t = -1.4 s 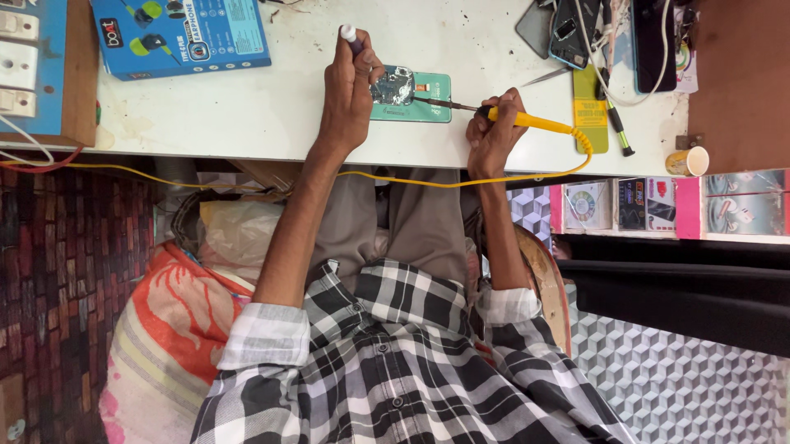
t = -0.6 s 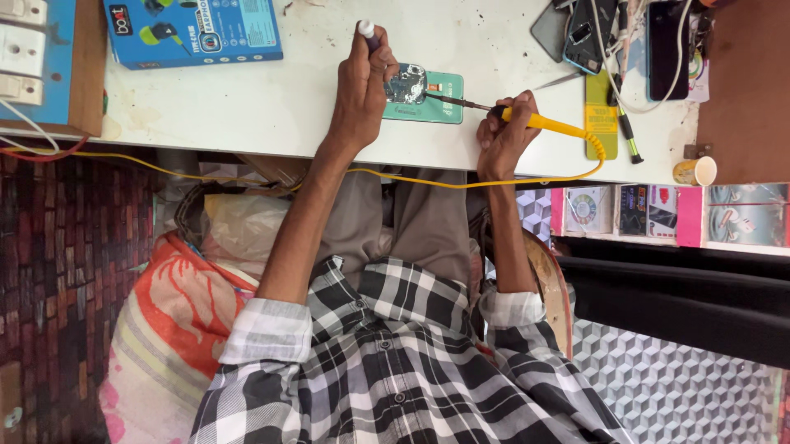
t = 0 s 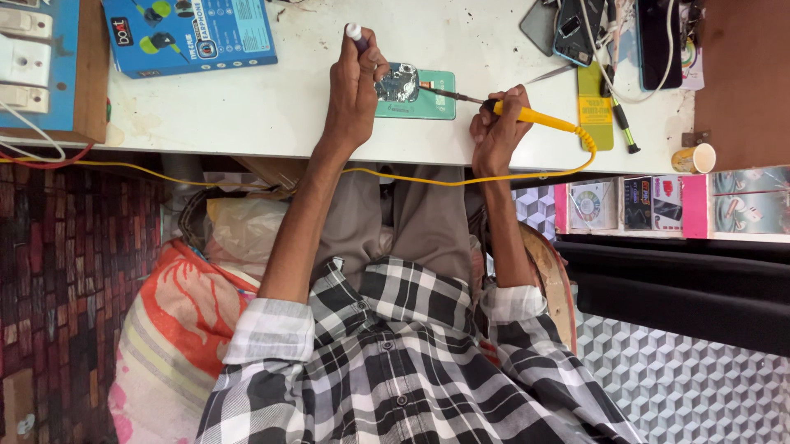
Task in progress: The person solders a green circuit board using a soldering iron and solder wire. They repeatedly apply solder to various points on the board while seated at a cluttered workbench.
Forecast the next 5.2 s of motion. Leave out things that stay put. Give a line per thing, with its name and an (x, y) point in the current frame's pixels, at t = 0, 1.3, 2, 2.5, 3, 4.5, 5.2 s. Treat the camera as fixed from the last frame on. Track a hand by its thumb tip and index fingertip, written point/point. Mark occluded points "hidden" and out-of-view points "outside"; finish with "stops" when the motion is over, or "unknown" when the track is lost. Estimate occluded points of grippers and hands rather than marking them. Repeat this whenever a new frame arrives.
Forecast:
yellow soldering iron: (502, 109) (505, 108) (505, 111) (516, 97) (508, 109) (506, 109) (501, 115)
purple screwdriver with white cap: (360, 43) (339, 38) (342, 29) (355, 37) (356, 37) (352, 27) (350, 28)
dark phone circuit board: (395, 83) (398, 75) (401, 72) stops
green phone screen panel: (418, 96) (422, 94) (424, 88) (422, 89) (425, 84) stops
left hand: (371, 46)/(376, 50) (352, 35)/(357, 40) (357, 30)/(361, 38) (367, 34)/(365, 47) (367, 33)/(369, 44) (365, 22)/(365, 36) (363, 24)/(365, 39)
right hand: (516, 89)/(501, 101) (491, 91)/(490, 105) (491, 92)/(490, 108) (501, 81)/(501, 89) (491, 85)/(496, 99) (482, 89)/(493, 100) (480, 91)/(489, 105)

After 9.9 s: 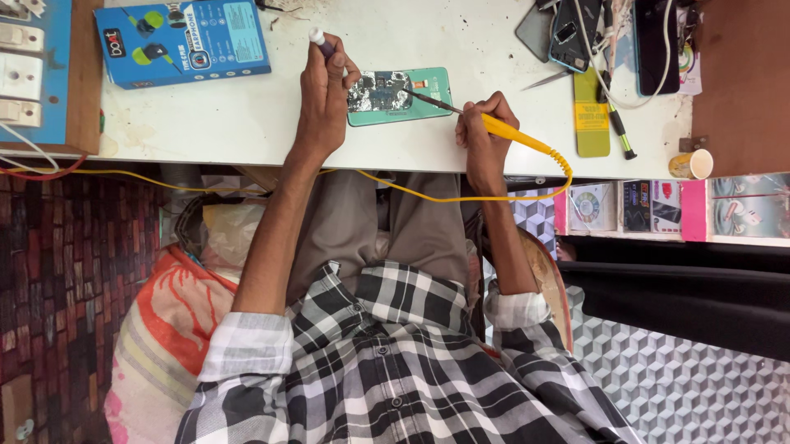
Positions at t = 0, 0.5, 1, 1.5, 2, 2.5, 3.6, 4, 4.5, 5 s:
yellow soldering iron: (489, 123) (484, 127) (485, 124) (485, 125) (486, 125) (487, 115) (485, 125) (482, 123) (479, 117) (469, 128)
dark phone circuit board: (380, 91) (380, 91) (380, 91) (380, 91) (380, 91) (379, 95) (383, 86) (389, 76) stops
left hand: (336, 52)/(345, 56) (340, 54)/(345, 59) (338, 50)/(346, 53) (339, 53)/(346, 53) (339, 56)/(344, 57) (338, 59)/(343, 61) (340, 55)/(346, 54) (339, 54)/(353, 57) (337, 44)/(348, 46) (339, 36)/(348, 39)
right hand: (470, 102)/(478, 118) (465, 107)/(473, 121) (465, 103)/(474, 118) (465, 103)/(475, 118) (465, 103)/(475, 119) (464, 104)/(476, 100) (468, 100)/(470, 116) (466, 98)/(467, 117) (460, 106)/(467, 93) (454, 102)/(453, 123)

